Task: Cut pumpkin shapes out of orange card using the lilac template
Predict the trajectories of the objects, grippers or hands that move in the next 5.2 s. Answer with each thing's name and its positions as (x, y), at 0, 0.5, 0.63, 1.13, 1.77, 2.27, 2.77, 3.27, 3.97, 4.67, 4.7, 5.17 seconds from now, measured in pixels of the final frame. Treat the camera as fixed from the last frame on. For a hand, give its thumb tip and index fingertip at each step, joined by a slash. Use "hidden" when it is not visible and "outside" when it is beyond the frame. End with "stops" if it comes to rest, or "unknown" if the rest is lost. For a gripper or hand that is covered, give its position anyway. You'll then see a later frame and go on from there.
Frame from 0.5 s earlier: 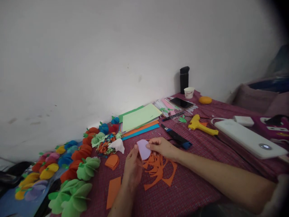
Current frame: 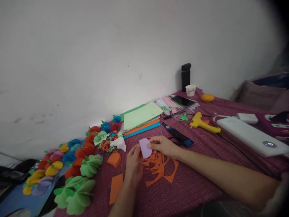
lilac paper template: (145, 148) (148, 151) (147, 146) (143, 150) (136, 154) (127, 149) (146, 146) (146, 155) (146, 157) (142, 155) (142, 156) (143, 159)
rounded orange card cutout: hidden (143, 145) (144, 143) (148, 137) (114, 159) stops
orange card rectangle: (116, 189) (116, 189) (116, 189) (116, 189) (116, 189) (116, 189) (116, 189) (116, 187) (116, 185) (132, 162) (132, 162) (133, 166)
left hand: (143, 145)/(144, 143) (146, 148)/(140, 147) (144, 147)/(145, 149) (138, 150)/(139, 148) (132, 158)/(134, 150) (124, 148)/(121, 142) (114, 181)/(110, 171) unknown
right hand: (147, 146)/(148, 147) (148, 151)/(147, 150) (149, 146)/(150, 148) (150, 139)/(151, 134) (111, 155)/(111, 152) (127, 134)/(127, 142) (145, 145)/(148, 148) (146, 154)/(150, 155) (146, 155)/(148, 157) (142, 155)/(144, 156) (142, 155)/(144, 156) (143, 158)/(144, 159)

